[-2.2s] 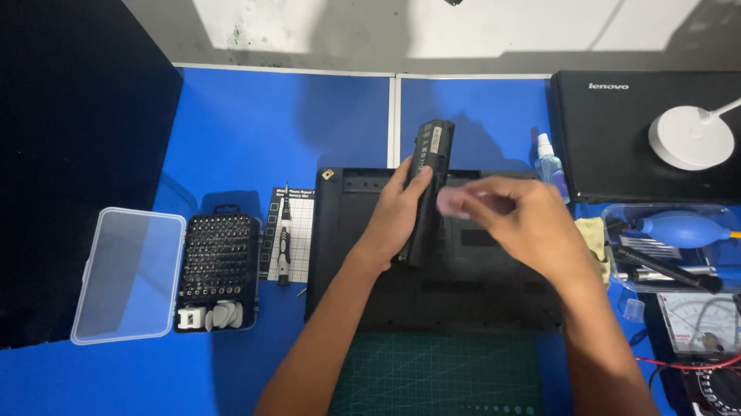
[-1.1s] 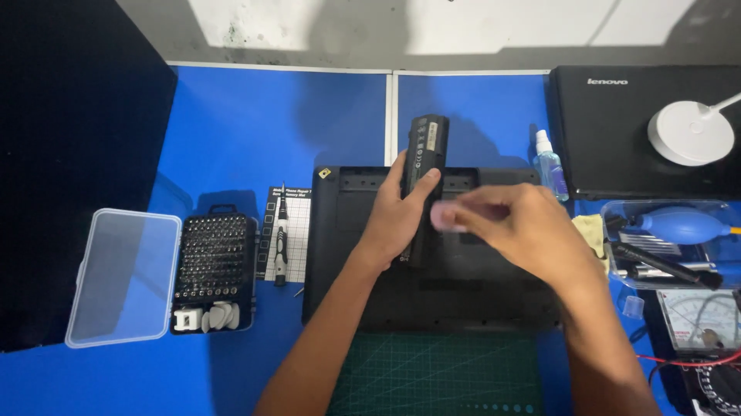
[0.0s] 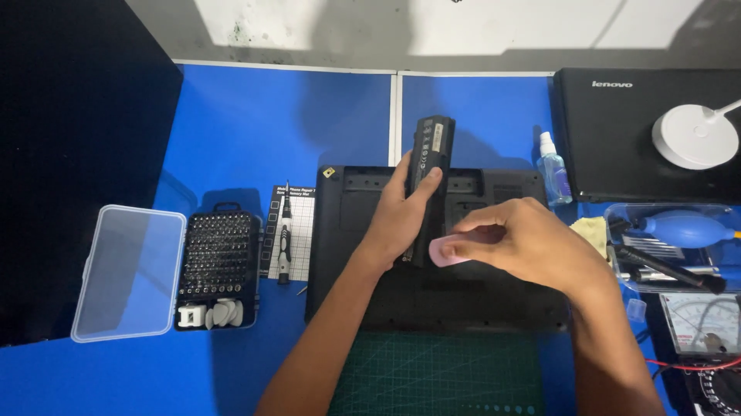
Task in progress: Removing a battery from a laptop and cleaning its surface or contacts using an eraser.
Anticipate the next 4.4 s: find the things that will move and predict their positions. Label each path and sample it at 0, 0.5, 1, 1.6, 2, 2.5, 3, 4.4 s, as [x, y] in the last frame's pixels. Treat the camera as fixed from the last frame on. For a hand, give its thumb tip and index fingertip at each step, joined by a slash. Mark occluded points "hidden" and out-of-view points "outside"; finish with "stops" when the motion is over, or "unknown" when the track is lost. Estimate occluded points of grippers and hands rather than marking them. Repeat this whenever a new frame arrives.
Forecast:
small pink cleaning brush: [461, 247] [470, 197] [472, 192] [468, 203] [471, 203] [462, 241] [459, 250] [459, 253]
left hand: [440, 164]/[417, 149] [423, 161]/[413, 154] [428, 156]/[416, 150] [424, 160]/[416, 155] [426, 162]/[417, 156] [432, 157]/[416, 150] [429, 157]/[419, 147] [431, 166]/[430, 147]
right hand: [439, 253]/[451, 246] [458, 194]/[470, 186] [459, 185]/[471, 177] [446, 197]/[457, 194] [454, 195]/[465, 193] [450, 241]/[462, 238] [438, 252]/[451, 246] [441, 255]/[451, 267]

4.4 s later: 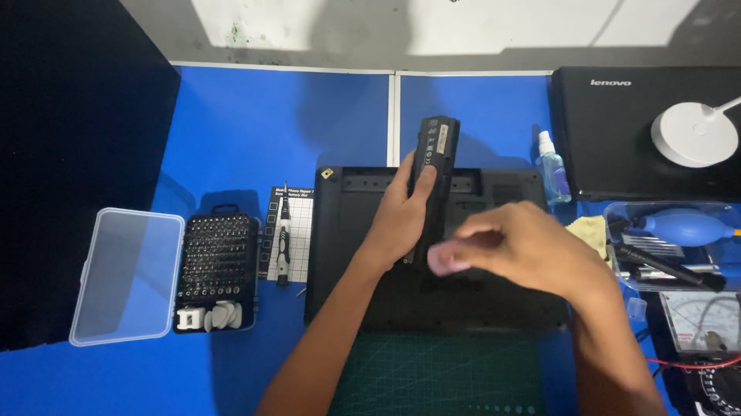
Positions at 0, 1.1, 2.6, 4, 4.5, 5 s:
small pink cleaning brush: [459, 253] [459, 264] [461, 246] [468, 210] [478, 195] [488, 192]
left hand: [429, 166]/[428, 147] [426, 164]/[427, 148] [432, 167]/[424, 147] [432, 167]/[427, 149] [437, 170]/[429, 152] [442, 175]/[436, 154]
right hand: [440, 255]/[450, 267] [442, 268]/[455, 272] [441, 242]/[452, 261] [458, 205]/[460, 209] [473, 191]/[478, 189] [479, 187]/[486, 190]

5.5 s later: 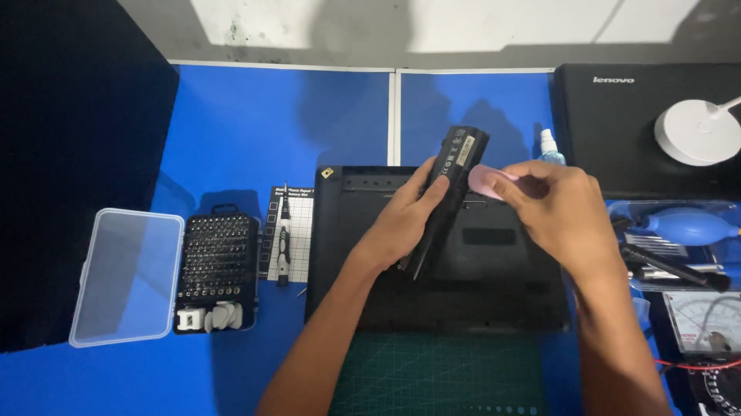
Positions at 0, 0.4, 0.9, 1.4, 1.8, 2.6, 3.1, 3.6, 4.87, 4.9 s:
small pink cleaning brush: [498, 185] [504, 180] [513, 173] [512, 172] [533, 161] [517, 169] [511, 175] [522, 167] [493, 196] [499, 188]
left hand: [444, 175]/[449, 156] [447, 179]/[445, 156] [451, 180]/[457, 159] [456, 182]/[463, 165] [467, 198]/[462, 167] [458, 188]/[467, 173] [458, 188]/[467, 175] [462, 189]/[465, 171] [454, 185]/[461, 171] [454, 184]/[461, 171]
right hand: [488, 177]/[501, 181] [495, 170]/[507, 180] [507, 167]/[509, 174] [510, 167]/[511, 172] [523, 149]/[537, 160] [514, 161]/[516, 171] [506, 170]/[513, 174] [511, 156]/[525, 167] [477, 188]/[483, 200] [482, 180]/[489, 190]

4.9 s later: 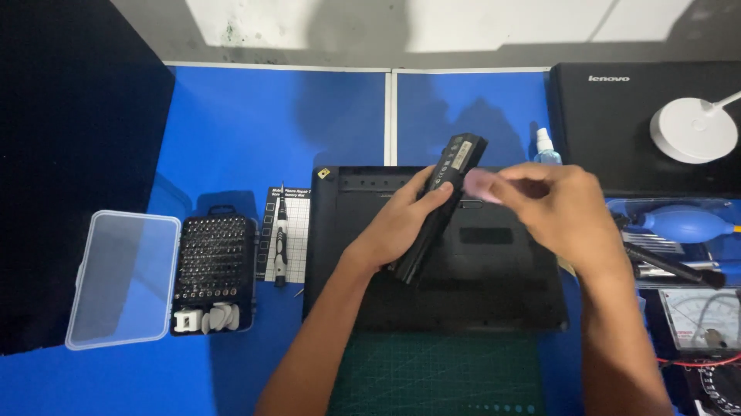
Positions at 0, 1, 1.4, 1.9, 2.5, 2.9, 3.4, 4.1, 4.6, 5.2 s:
black laptop battery: [437, 208] [441, 213] [441, 214] [441, 213] [442, 213] [444, 212] [450, 216] [449, 215] [451, 216] [445, 210]
small pink cleaning brush: [493, 188] [518, 169] [510, 179] [519, 167] [514, 175] [503, 192] [523, 166] [513, 170] [510, 177] [485, 213]
left hand: [448, 185]/[457, 172] [456, 190]/[464, 173] [456, 190]/[465, 177] [456, 189]/[467, 173] [455, 190]/[464, 174] [459, 191]/[455, 168] [477, 219]/[464, 219] [450, 184]/[451, 217] [452, 186]/[449, 219] [442, 179]/[448, 213]
right hand: [476, 180]/[483, 190] [510, 162]/[523, 168] [503, 170]/[506, 178] [511, 160]/[524, 166] [510, 165]/[515, 172] [481, 183]/[487, 200] [522, 163]/[526, 164] [509, 164]/[514, 171] [503, 172]/[510, 180] [477, 208]/[476, 213]

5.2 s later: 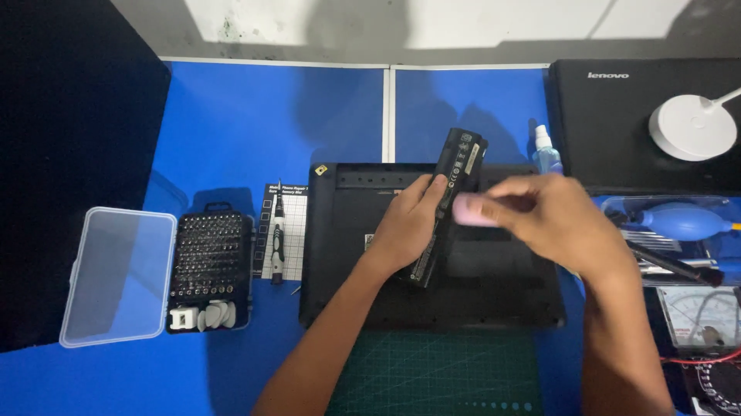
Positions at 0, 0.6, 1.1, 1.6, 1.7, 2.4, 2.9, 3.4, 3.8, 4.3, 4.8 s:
black laptop battery: [442, 207] [440, 201] [435, 198] [431, 198] [432, 199] [432, 198] [433, 198] [432, 197] [428, 193] [432, 189] [436, 192]
small pink cleaning brush: [483, 210] [468, 230] [467, 230] [467, 221] [466, 226] [467, 216] [472, 208] [467, 221] [468, 220] [461, 240] [461, 232]
left hand: [440, 176]/[446, 210] [426, 168]/[445, 194] [420, 165]/[445, 184] [417, 165]/[436, 167] [419, 166]/[443, 177] [418, 166]/[430, 166] [417, 165]/[431, 166] [417, 164]/[443, 177] [407, 175]/[435, 179] [421, 172]/[426, 151] [424, 167]/[438, 147]
right hand: [474, 205]/[474, 210] [461, 226]/[456, 229] [456, 228]/[459, 239] [458, 218]/[452, 221] [455, 220]/[452, 230] [449, 209]/[453, 223] [450, 200]/[474, 231] [450, 217]/[453, 223] [454, 216]/[455, 218] [451, 242]/[447, 241] [451, 227]/[459, 241]

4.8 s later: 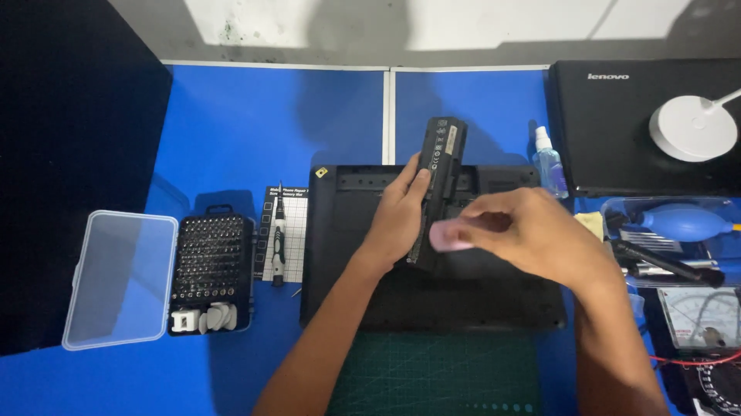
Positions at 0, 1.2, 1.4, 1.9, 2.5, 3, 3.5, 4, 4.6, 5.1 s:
black laptop battery: [435, 193] [438, 195] [436, 195] [440, 197] [441, 198] [425, 177] [418, 179] [418, 176] [414, 170] [412, 171]
small pink cleaning brush: [461, 233] [461, 247] [464, 227] [469, 220] [471, 220] [481, 210] [469, 231] [454, 242] [474, 232] [453, 238]
left hand: [424, 169]/[437, 149] [426, 172]/[438, 149] [425, 171]/[427, 151] [428, 171]/[432, 149] [420, 176]/[437, 150] [416, 172]/[397, 144] [436, 180]/[387, 143] [436, 182]/[386, 145] [431, 177]/[379, 146] [427, 177]/[377, 145]
right hand: [451, 228]/[459, 242] [444, 251]/[455, 259] [451, 225]/[451, 231] [461, 214]/[462, 225] [461, 216]/[463, 223] [468, 208]/[464, 209] [461, 236]/[467, 230] [441, 246]/[479, 255] [457, 249]/[486, 230] [431, 249]/[475, 253]

